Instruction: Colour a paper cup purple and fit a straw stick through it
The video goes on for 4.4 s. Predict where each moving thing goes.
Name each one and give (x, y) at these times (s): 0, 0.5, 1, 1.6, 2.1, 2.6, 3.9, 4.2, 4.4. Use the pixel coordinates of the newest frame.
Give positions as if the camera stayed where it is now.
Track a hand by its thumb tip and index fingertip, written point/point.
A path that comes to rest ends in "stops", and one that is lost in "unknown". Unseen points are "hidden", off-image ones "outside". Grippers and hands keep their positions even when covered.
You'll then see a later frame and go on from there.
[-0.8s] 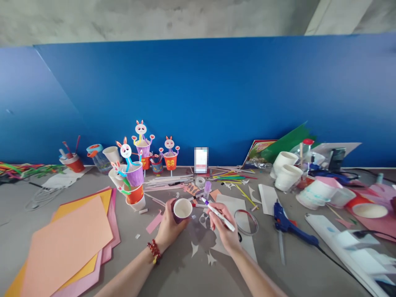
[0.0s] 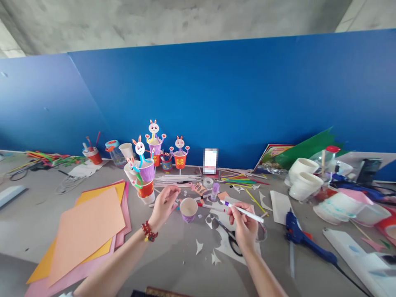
purple-coloured paper cup: (189, 210) (188, 208) (177, 216) (181, 218) stops
purple marker with white barrel: (243, 211) (269, 211) (278, 224) (278, 235) (281, 240) (343, 254) (252, 228) (225, 238) (224, 234)
white marker cap: (152, 205) (152, 205) (152, 205) hidden hidden hidden (152, 203) (174, 205) (185, 204)
left hand: (177, 194)/(181, 192) (188, 218)/(194, 193) (178, 225)/(180, 201) (191, 193)/(193, 193) (197, 196)/(195, 197) (183, 186)/(184, 187) (153, 210)/(160, 207) (171, 201)/(173, 199) (182, 201)/(183, 202)
right hand: (232, 207)/(235, 208) (256, 203)/(258, 205) (269, 216)/(267, 216) (270, 224)/(266, 225) (269, 230)/(266, 231) (331, 241)/(337, 236) (249, 229)/(243, 214) (220, 233)/(213, 224) (217, 230)/(213, 229)

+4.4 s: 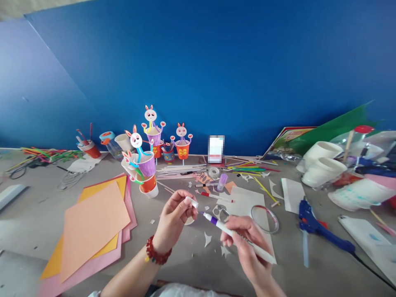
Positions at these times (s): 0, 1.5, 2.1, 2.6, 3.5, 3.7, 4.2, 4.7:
purple marker with white barrel: (239, 238) (271, 266) (217, 204) (234, 206) (248, 186) stops
white marker cap: (192, 202) (230, 268) (194, 205) (215, 202) hidden hidden hidden hidden
left hand: (189, 200)/(190, 200) (229, 272)/(221, 266) (193, 209)/(197, 209) (203, 223)/(207, 202) (179, 215)/(179, 194) (189, 228)/(187, 197) (186, 220)/(188, 196) (175, 215)/(173, 194)
right hand: (231, 232)/(226, 232) (280, 235)/(259, 261) (237, 225)/(232, 210) (256, 218)/(248, 208) (261, 202)/(257, 200) (254, 210)/(249, 209) (240, 222)/(240, 216) (242, 219)/(241, 220)

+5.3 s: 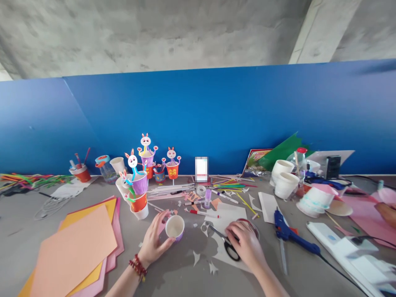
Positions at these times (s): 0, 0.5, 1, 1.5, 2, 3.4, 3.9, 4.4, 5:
purple-coloured paper cup: (175, 228) (165, 223) (168, 221) (166, 218) stops
jagged white paper scrap: (213, 267) (213, 267) (213, 267) (213, 267) (213, 267) (212, 246) (215, 244) hidden hidden
left hand: (172, 236)/(167, 212) (167, 231)/(157, 209) (172, 228)/(163, 207) (173, 228)/(159, 204) (172, 234)/(177, 218) (206, 296)/(217, 257) (208, 256)/(212, 242) (211, 242)/(213, 245) (195, 256)/(197, 250)
right hand: (228, 229)/(227, 233) (228, 229)/(227, 233) (229, 229)/(227, 232) (223, 234)/(222, 236) (228, 246)/(220, 236) (238, 239)/(227, 235) (229, 237)/(223, 234) (227, 241)/(219, 235) (226, 241)/(217, 235)

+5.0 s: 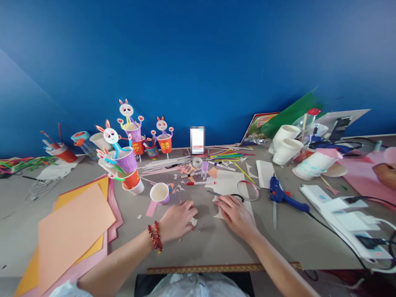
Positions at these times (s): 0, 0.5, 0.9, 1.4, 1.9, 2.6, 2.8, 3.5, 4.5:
left hand: (193, 223)/(194, 217) (188, 215)/(193, 217) (206, 230)/(206, 218) (203, 244)/(198, 205) (203, 209)/(190, 187) (197, 213)/(200, 203) (209, 238)/(205, 202) outside/(93, 291) (227, 202)/(235, 207)

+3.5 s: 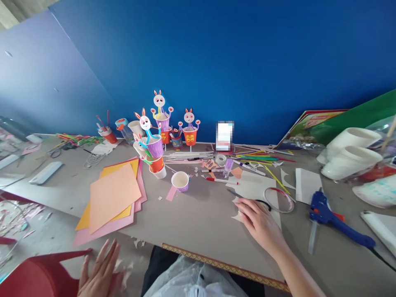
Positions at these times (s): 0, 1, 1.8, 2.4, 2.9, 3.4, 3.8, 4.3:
left hand: (119, 267)/(121, 244) (252, 205)/(259, 213) (229, 209)/(241, 215) (218, 223)/(226, 223) (217, 225)/(222, 224) (217, 226)/(222, 226) (215, 224)/(222, 225) (202, 194)/(215, 207)

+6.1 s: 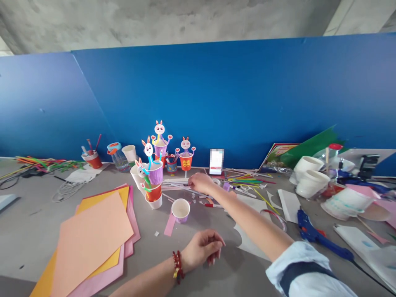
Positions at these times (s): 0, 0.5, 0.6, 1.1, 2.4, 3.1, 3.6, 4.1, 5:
white straw stick: hidden hidden hidden (202, 183) (204, 215) (220, 242) (214, 237) (215, 222) (224, 247)
left hand: (223, 242)/(223, 246) (223, 240)/(222, 244) (223, 239)/(222, 243) (203, 216)/(214, 221) (201, 221)/(207, 216) (212, 221)/(214, 228) (208, 205)/(210, 210) (209, 185)/(210, 193) (233, 251)/(227, 249)
right hand: (190, 186)/(189, 181) (185, 190)/(185, 185) (186, 187)/(186, 182) (215, 194)/(211, 193) (235, 225)/(237, 224) (224, 265)/(227, 272) (216, 259)/(220, 270) (215, 243)/(222, 251) (241, 218)/(240, 222)

